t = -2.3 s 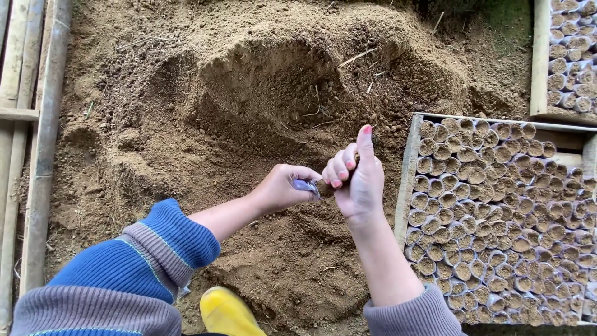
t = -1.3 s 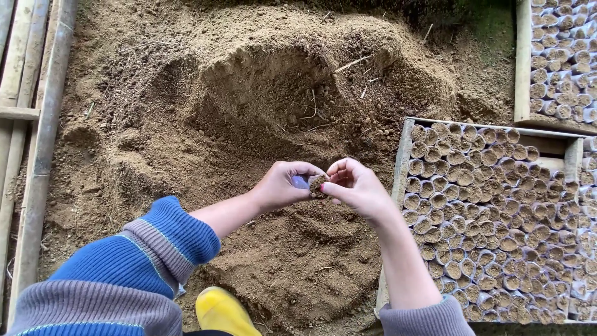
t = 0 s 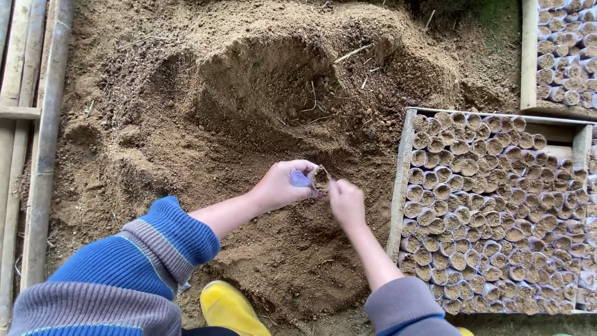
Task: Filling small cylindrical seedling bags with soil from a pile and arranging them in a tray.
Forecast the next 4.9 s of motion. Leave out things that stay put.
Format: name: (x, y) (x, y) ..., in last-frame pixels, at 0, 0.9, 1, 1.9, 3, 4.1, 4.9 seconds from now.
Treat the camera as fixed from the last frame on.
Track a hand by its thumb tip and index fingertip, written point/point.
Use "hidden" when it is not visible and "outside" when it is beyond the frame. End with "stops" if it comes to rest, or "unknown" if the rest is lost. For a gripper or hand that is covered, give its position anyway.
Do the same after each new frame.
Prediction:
left hand: (319, 194)/(319, 177) (311, 191)/(319, 179) (317, 192)/(323, 177) (311, 187)/(323, 168) (308, 190)/(312, 167) (318, 191)/(319, 168) (323, 192)/(326, 165)
right hand: (330, 185)/(333, 196) (326, 178)/(326, 163) (321, 184)/(329, 168) (327, 179)/(333, 159) (309, 196)/(313, 195) (317, 169)/(334, 144) (321, 173)/(332, 161)

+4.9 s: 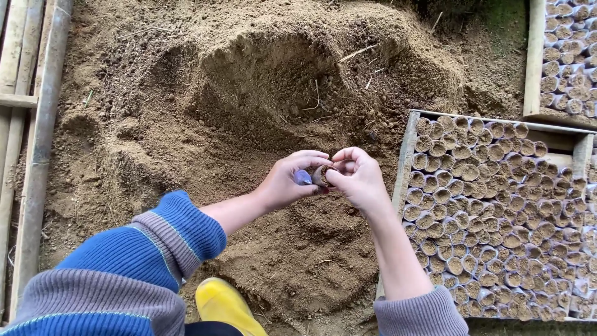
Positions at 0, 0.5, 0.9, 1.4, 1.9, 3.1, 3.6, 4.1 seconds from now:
small plastic seedling bag: (324, 176) (330, 170) (333, 162) (344, 168) (384, 181) (546, 199) (509, 138) (509, 138)
bunch of empty plastic bags: (302, 177) (307, 175) (306, 169) (318, 171) (358, 179) hidden hidden hidden
left hand: (326, 190)/(329, 164) (323, 184)/(332, 153) (335, 181)/(335, 146) (347, 186)/(349, 153) (385, 195)/(394, 162) (345, 185)/(344, 192) unknown
right hand: (324, 172)/(335, 160) (333, 168)/(335, 156) (342, 156)/(342, 145) (355, 166)/(357, 144) (381, 182)/(395, 155) (541, 205)/(535, 195) (504, 137)/(510, 132) (506, 137)/(507, 139)

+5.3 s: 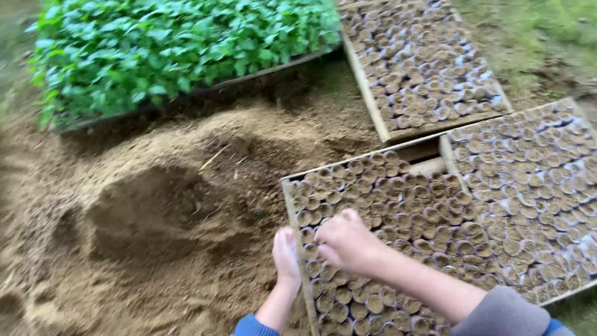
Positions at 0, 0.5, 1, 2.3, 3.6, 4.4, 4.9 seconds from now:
bunch of empty plastic bags: hidden (250, 254) (222, 283) (224, 280) (192, 271) (207, 314) outside
small plastic seedling bag: hidden hidden (245, 244) (246, 269) (214, 267) (232, 329) outside
left hand: (287, 233)/(293, 238) (210, 244)/(262, 221) (219, 268)/(238, 242) (246, 272)/(241, 276) (206, 273)/(207, 268) (225, 334)/(233, 323) outside
right hand: (316, 246)/(328, 257) (244, 260)/(237, 244) (253, 235)/(255, 236) (247, 267)/(251, 269) (257, 290)/(262, 276) (256, 265)/(255, 302) (257, 300)/outside

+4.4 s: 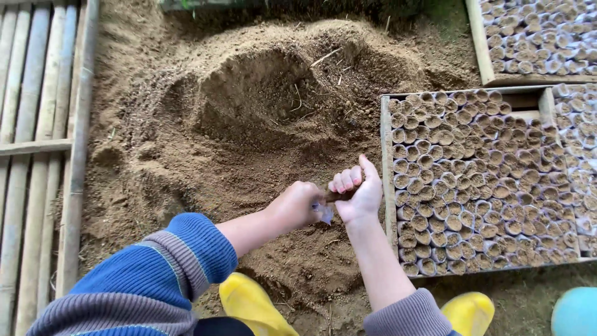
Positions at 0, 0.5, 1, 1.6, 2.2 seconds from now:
bunch of empty plastic bags: (307, 193) (324, 218) (315, 214) (310, 210) (311, 207)
small plastic seedling bag: (325, 213) (337, 229) (329, 223) (333, 216) (324, 208)
left hand: (319, 216)/(325, 209) (333, 233)/(339, 226) (327, 226)/(328, 220) (327, 219)/(334, 207) (327, 225)/(333, 200)
right hand: (364, 157)/(361, 187) (371, 181)/(362, 213) (355, 182)/(340, 212) (327, 211)/(330, 199) (328, 211)/(342, 188)

